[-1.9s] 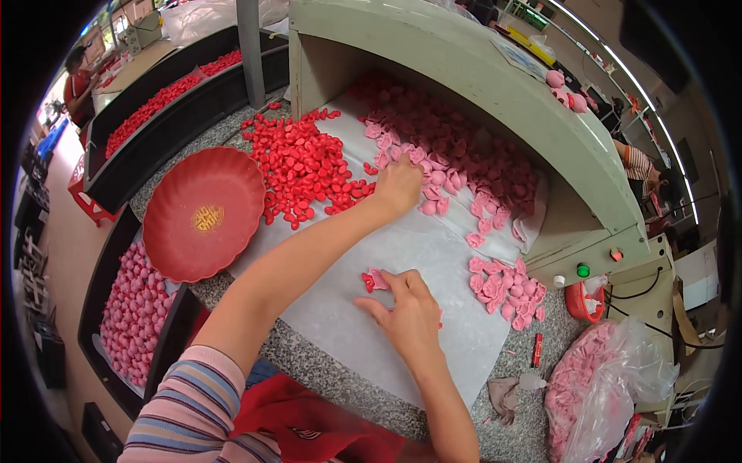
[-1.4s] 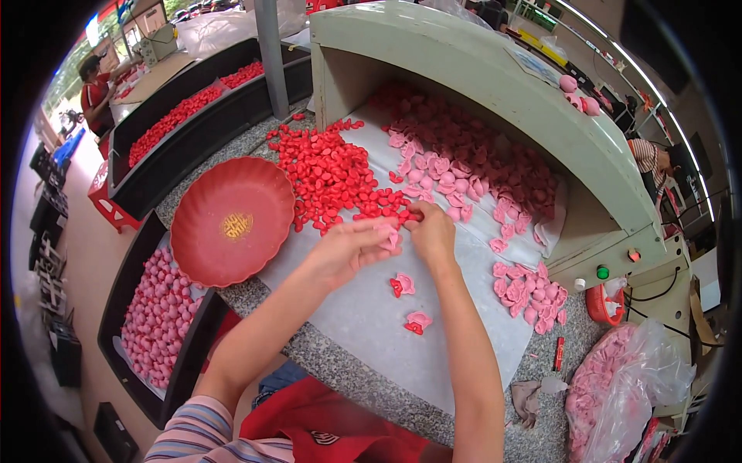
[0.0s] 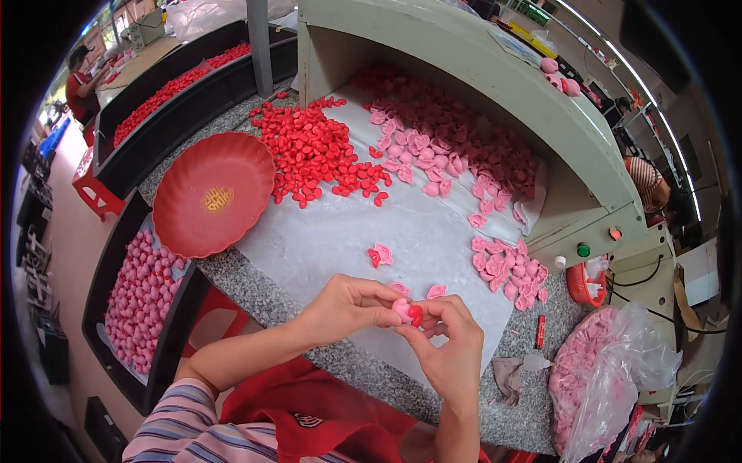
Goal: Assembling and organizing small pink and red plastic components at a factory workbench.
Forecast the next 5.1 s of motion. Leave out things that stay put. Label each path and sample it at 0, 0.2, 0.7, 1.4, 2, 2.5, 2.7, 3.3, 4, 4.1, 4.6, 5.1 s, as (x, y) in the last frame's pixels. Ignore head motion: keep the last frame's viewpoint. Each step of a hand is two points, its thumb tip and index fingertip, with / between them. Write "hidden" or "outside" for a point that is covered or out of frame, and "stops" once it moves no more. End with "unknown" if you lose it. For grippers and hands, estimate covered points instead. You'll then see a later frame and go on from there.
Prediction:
pink plastic shell: (401, 309) (400, 320) (383, 307) (366, 269) (351, 238) stops
red plastic bow: (416, 315) (413, 326) (395, 315) (360, 242) stops
pink plastic shell: hidden hidden hidden hidden (438, 269) (417, 291) (408, 292) (389, 313) (345, 237) (333, 224) stops
red plastic bow: hidden hidden hidden (427, 215) (444, 277) (427, 301) (420, 303) (395, 319) (348, 254) (342, 224) stops
pink plastic shell: hidden hidden hidden hidden hidden hidden hidden hidden hidden hidden (439, 188) (443, 236)
left hand: (394, 318)/(405, 301) (393, 327)/(402, 311) (377, 314)/(383, 300) (407, 196)/(418, 188) (433, 261)/(439, 257) (415, 307)/(422, 280) (405, 311)/(409, 287) (382, 313)/(385, 309) (331, 251)/(330, 242) (332, 232)/(332, 222) (428, 186)/(431, 174) (432, 225)/(444, 214)
right hand: (401, 327)/(417, 309) (395, 329)/(413, 319) (385, 309)/(398, 300) (426, 221)/(431, 211) (445, 284)/(454, 270) (414, 313)/(431, 292) (407, 317)/(425, 294) (387, 311)/(401, 306) (346, 258)/(353, 235) (364, 219)/(377, 195) (410, 214)/(419, 212) (446, 275)/(451, 257)

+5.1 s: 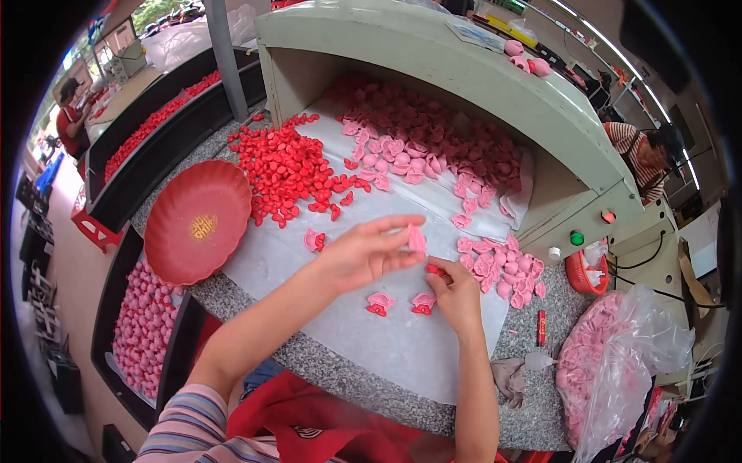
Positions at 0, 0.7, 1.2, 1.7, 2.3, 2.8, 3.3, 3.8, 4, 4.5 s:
pink plastic shell: (416, 240) (367, 308) (366, 332) (369, 322) (370, 302) (358, 261) (347, 247) (338, 235) stops
red plastic bow: (435, 270) (379, 317) (383, 333) (380, 328) (380, 314) (370, 272) hidden hidden hidden (330, 238)
pink plastic shell: hidden hidden hidden hidden hidden hidden hidden hidden (398, 223) (396, 286)
red plastic bow: hidden hidden hidden hidden hidden hidden (367, 191) (427, 261) (434, 285) (402, 297)
left hand: (401, 230)/(416, 217) (361, 319)/(369, 303) (362, 327)/(369, 316) (363, 314)/(369, 310) (362, 302)/(366, 296) (357, 263)/(361, 252) (353, 221)/(364, 213) (380, 186)/(379, 174) (397, 227)/(392, 214) (379, 279)/(395, 265)
right hand: (429, 279)/(433, 259) (368, 335)/(385, 310) (361, 335)/(382, 323) (371, 328)/(385, 325) (370, 310)/(382, 306) (372, 268)/(377, 252) (369, 194)/(379, 188) (418, 261)/(422, 256) (424, 288)/(425, 274) (407, 306)/(412, 289)

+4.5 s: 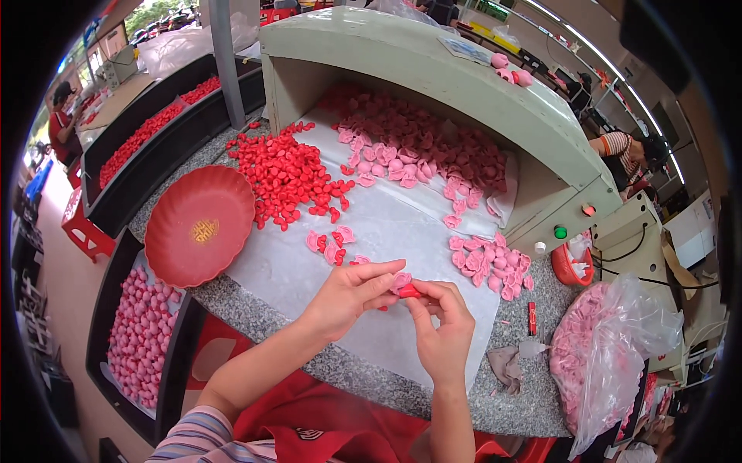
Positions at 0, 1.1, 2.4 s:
pink plastic shell: (401, 281) (398, 321) (369, 339)
red plastic bow: (408, 291) (408, 325) (379, 343)
left hand: (386, 275)/(399, 263) (390, 316)/(397, 306) (362, 332)/(365, 327)
right hand: (413, 299)/(417, 282) (382, 331)/(406, 321) (362, 345)/(381, 339)

